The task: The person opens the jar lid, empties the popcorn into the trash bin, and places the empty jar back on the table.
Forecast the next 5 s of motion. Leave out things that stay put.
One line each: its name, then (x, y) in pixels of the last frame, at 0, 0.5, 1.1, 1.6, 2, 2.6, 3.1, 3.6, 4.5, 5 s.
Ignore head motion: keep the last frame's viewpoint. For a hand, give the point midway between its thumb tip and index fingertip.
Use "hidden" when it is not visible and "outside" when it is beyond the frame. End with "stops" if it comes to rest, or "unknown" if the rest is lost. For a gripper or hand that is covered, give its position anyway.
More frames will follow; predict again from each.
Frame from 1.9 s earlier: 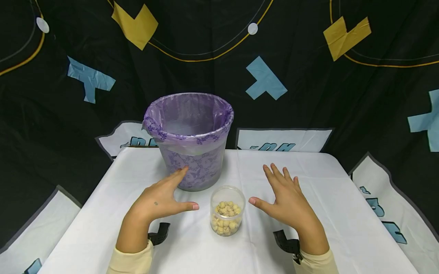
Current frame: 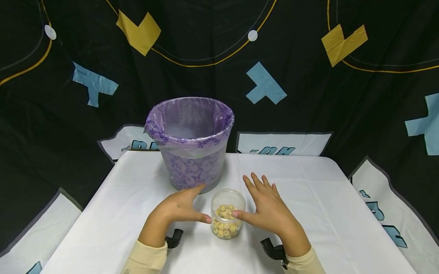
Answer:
clear plastic jar of popcorn: (227, 220) (227, 220) (227, 220) (227, 220) (226, 220) (225, 220) (225, 220) (221, 219) stops
left hand: (203, 199) (206, 203) (209, 204) (214, 207) (217, 209) (220, 212) (220, 212) (218, 209) (220, 203) (225, 206)

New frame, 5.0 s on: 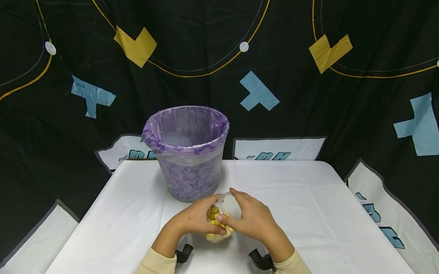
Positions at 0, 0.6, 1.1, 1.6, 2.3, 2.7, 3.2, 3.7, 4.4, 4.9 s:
clear round jar lid: (230, 207) (228, 211) (228, 212) (227, 213) (225, 214) (226, 213) (231, 209) stops
right hand: (219, 200) (216, 206) (214, 208) (212, 210) (211, 215) (213, 215) (222, 199) (219, 204) (221, 201) (221, 199)

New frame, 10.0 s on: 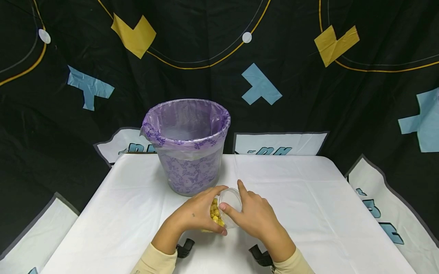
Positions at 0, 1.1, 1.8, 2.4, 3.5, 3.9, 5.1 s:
clear round jar lid: (231, 205) (232, 206) (234, 204) (243, 197) (256, 189) (259, 187) (266, 191)
right hand: (225, 190) (221, 203) (224, 200) (232, 192) (246, 184) (248, 183) (256, 186)

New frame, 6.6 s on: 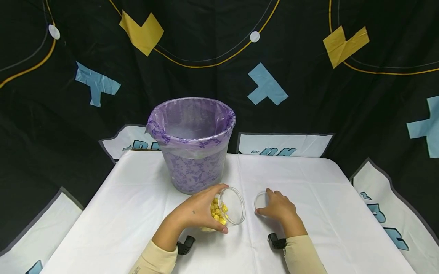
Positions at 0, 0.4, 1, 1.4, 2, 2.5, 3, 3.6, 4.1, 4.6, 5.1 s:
clear plastic jar of popcorn: (221, 209) (221, 209) (220, 208) (220, 208) (219, 207) (218, 206) (218, 206) (216, 207) (215, 207) stops
left hand: (223, 206) (223, 206) (222, 205) (222, 205) (221, 204) (220, 203) (219, 203) (218, 203) (217, 203) stops
right hand: (256, 199) (256, 203) (256, 202) (262, 187) (285, 164) (291, 149) (281, 137) (264, 128) (250, 125) (234, 125) (223, 123)

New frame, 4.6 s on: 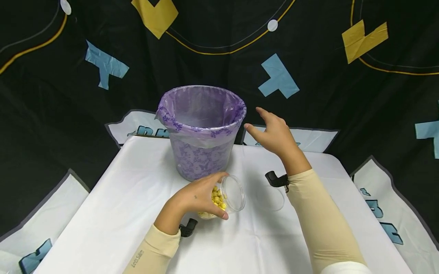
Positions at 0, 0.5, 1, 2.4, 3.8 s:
clear plastic jar of popcorn: (222, 197) (221, 196) (219, 195) (206, 193) (158, 180)
left hand: (224, 193) (223, 192) (221, 191) (207, 190) (156, 177)
right hand: (246, 117) (235, 115) (230, 114) stops

